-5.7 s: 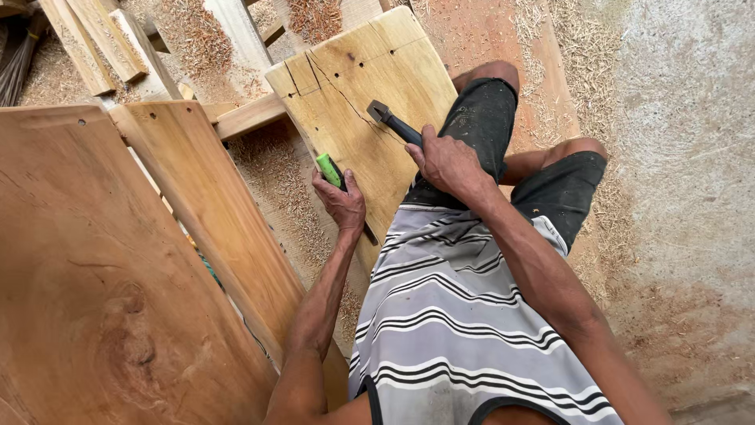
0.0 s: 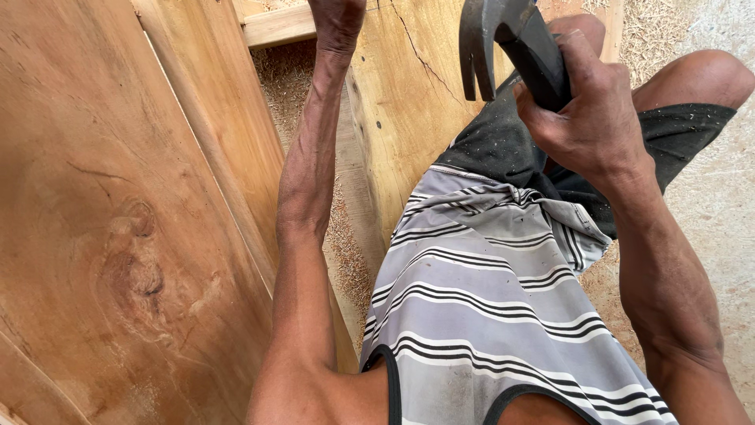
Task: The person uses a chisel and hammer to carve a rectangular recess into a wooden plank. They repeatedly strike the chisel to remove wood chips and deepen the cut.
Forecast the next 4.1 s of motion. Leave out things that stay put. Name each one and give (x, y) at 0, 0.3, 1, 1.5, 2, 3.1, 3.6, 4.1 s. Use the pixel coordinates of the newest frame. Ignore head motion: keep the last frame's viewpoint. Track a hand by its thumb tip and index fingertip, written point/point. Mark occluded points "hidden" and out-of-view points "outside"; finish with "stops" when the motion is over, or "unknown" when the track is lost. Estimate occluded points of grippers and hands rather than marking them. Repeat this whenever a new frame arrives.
black claw hammer: (543, 71) (510, 38) outside (558, 84) (576, 112) (446, 17) (464, 16) (530, 33)
right hand: (523, 89)/(535, 61) (499, 64)/(515, 14) (436, 23)/outside (541, 101)/(564, 94) (541, 115)/(567, 106) (452, 12)/outside (477, 27)/outside (513, 40)/(537, 36)

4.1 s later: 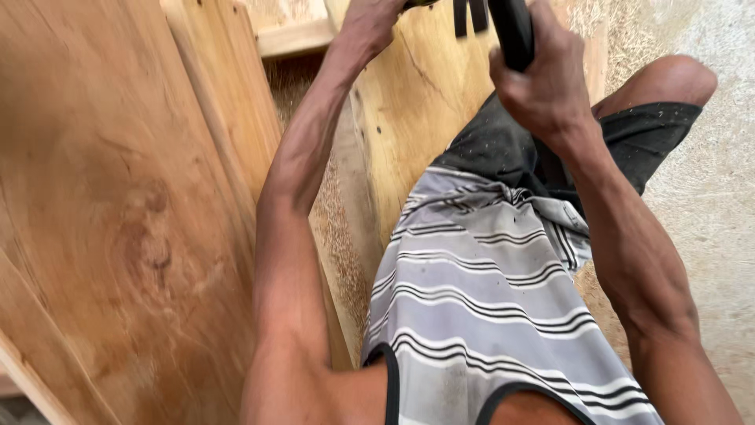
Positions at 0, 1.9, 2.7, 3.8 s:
black claw hammer: (516, 41) hidden (456, 108) (480, 130)
green-handled chisel: (413, 4) outside outside (367, 8)
left hand: (379, 1)/outside (387, 12)/(377, 25) (389, 9)/(387, 14) (370, 3)/(369, 3)
right hand: (500, 48)/(522, 44) outside (449, 124)/(467, 106) (459, 125)/(478, 105)

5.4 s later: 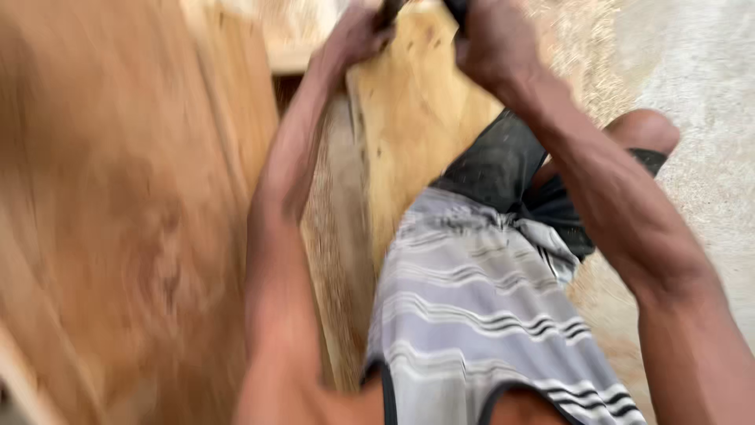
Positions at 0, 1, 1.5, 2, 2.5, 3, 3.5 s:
black claw hammer: (462, 14) hidden hidden (453, 1) (535, 95) (512, 128) (532, 160)
green-handled chisel: (388, 12) (374, 19) (378, 16) (383, 1) outside outside (376, 16)
left hand: (396, 33)/(395, 30) (382, 29)/(382, 19) (382, 35)/(383, 25) (393, 31)/(394, 13) (411, 144)/(412, 111) (404, 145)/(412, 120) (376, 56)/(375, 41)

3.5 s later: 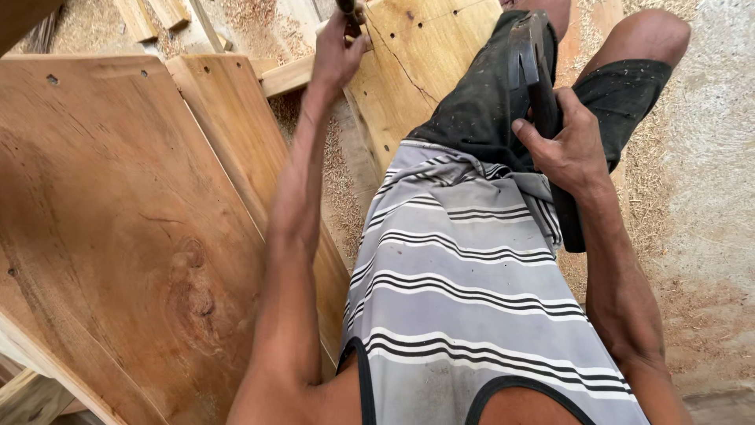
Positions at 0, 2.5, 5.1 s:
black claw hammer: (547, 124) (407, 13) hidden
right hand: (517, 126)/(537, 117) (436, 14)/outside unknown

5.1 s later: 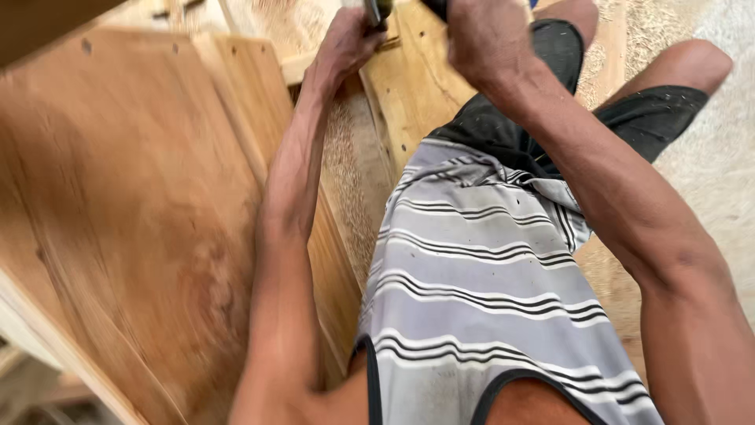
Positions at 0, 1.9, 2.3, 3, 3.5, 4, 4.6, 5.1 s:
black claw hammer: hidden (445, 18) outside (480, 42) (509, 85) (455, 94) (539, 91) (510, 151)
green-handled chisel: (380, 17) (352, 22) (359, 13) outside (353, 50) (356, 39) (362, 23) (343, 42)
left hand: (391, 37)/(386, 33) (378, 4)/(372, 25) outside/(374, 18) outside/(385, 10) (370, 25)/(366, 39) (383, 26)/(376, 34) (397, 11)/(388, 16) (355, 16)/(351, 30)

